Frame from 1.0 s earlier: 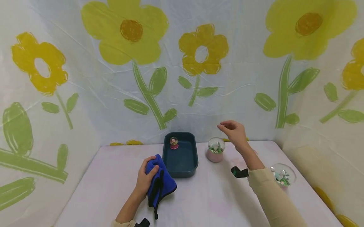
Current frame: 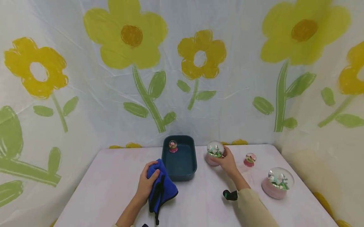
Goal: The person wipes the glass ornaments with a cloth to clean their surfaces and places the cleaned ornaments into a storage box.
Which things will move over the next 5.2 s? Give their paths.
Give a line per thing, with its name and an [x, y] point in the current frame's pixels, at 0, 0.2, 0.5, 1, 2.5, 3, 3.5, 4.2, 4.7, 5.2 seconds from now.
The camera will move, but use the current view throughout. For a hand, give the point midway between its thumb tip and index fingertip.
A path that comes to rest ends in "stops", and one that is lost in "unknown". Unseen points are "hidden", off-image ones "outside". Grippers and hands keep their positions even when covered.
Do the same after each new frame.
blue cleaning cloth: [161, 185] [160, 184] [159, 182] [158, 184] [167, 175] [165, 183] [164, 184] [166, 191] [167, 187] [170, 179]
medium snow globe with pale pink base: [215, 153] [214, 153] [215, 153] [215, 147] [184, 175] [181, 174] [178, 173] [181, 181] [183, 181] [188, 180]
left hand: [164, 166] [164, 166] [163, 164] [162, 164] [170, 158] [173, 164] [170, 163] [176, 169] [181, 175] [182, 171]
right hand: [222, 152] [221, 154] [220, 156] [223, 150] [191, 177] [190, 175] [188, 175] [193, 182] [194, 177] [201, 174]

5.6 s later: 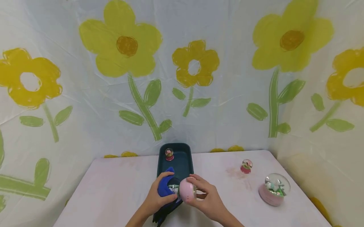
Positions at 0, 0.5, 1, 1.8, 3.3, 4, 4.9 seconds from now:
medium snow globe with pale pink base: [181, 189] [183, 190] [176, 188] [181, 189] [187, 196] [187, 190] [185, 187]
left hand: [180, 181] [180, 184] [172, 179] [179, 181] [185, 187] [185, 184] [182, 181]
right hand: [192, 188] [195, 187] [188, 196] [189, 193] [198, 188] [197, 181] [191, 180]

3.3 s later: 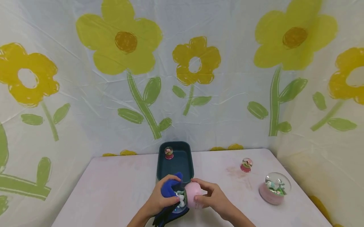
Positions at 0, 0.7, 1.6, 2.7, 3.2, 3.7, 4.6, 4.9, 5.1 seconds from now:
blue cleaning cloth: [169, 195] [169, 193] [166, 193] [163, 190] [163, 191] [165, 191] [165, 188] [167, 190] [168, 191]
medium snow globe with pale pink base: [188, 195] [187, 190] [186, 188] [181, 180] [179, 186] [181, 184] [184, 187] stops
left hand: [186, 187] [185, 184] [183, 181] [177, 171] [178, 181] [178, 179] [183, 182] [185, 186] [185, 187]
right hand: [198, 187] [198, 181] [192, 180] [189, 185] [193, 180] [193, 185] [196, 182] [190, 191] [191, 188]

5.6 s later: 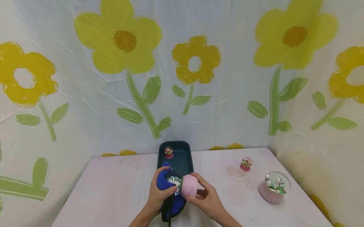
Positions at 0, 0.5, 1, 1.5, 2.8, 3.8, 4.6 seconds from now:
blue cleaning cloth: [167, 192] [168, 195] [169, 198] [169, 195] [168, 200] [163, 206] [163, 207]
medium snow globe with pale pink base: [183, 185] [185, 186] [187, 196] [187, 193] [186, 198] [181, 197] [180, 196]
left hand: [179, 177] [183, 184] [186, 191] [187, 191] [186, 196] [177, 191] [177, 185]
right hand: [194, 185] [193, 185] [198, 188] [197, 188] [197, 194] [194, 192] [189, 202]

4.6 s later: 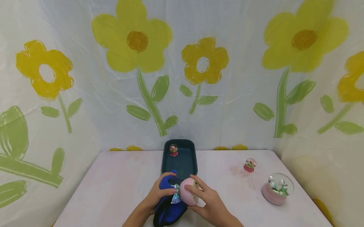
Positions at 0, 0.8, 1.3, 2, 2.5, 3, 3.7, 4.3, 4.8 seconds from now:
blue cleaning cloth: [168, 201] [168, 192] [171, 192] [171, 190] [169, 189] [171, 188] stops
medium snow globe with pale pink base: [184, 191] [187, 192] [189, 188] [185, 183] [186, 186] [190, 189] [190, 190] [196, 179] [191, 180]
left hand: [181, 180] [183, 185] [189, 187] [183, 176] [184, 179] [186, 178] [187, 178] [186, 172] [185, 172]
right hand: [193, 197] [198, 187] [197, 193] [194, 188] [197, 185] [195, 190] [191, 190] [205, 174] [200, 176]

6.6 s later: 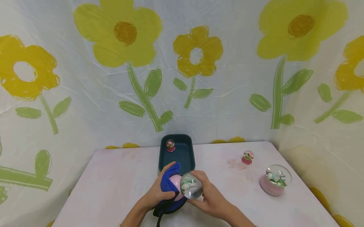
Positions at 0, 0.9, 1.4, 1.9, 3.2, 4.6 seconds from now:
left hand: [182, 175] [179, 179] [182, 175] [183, 183] stops

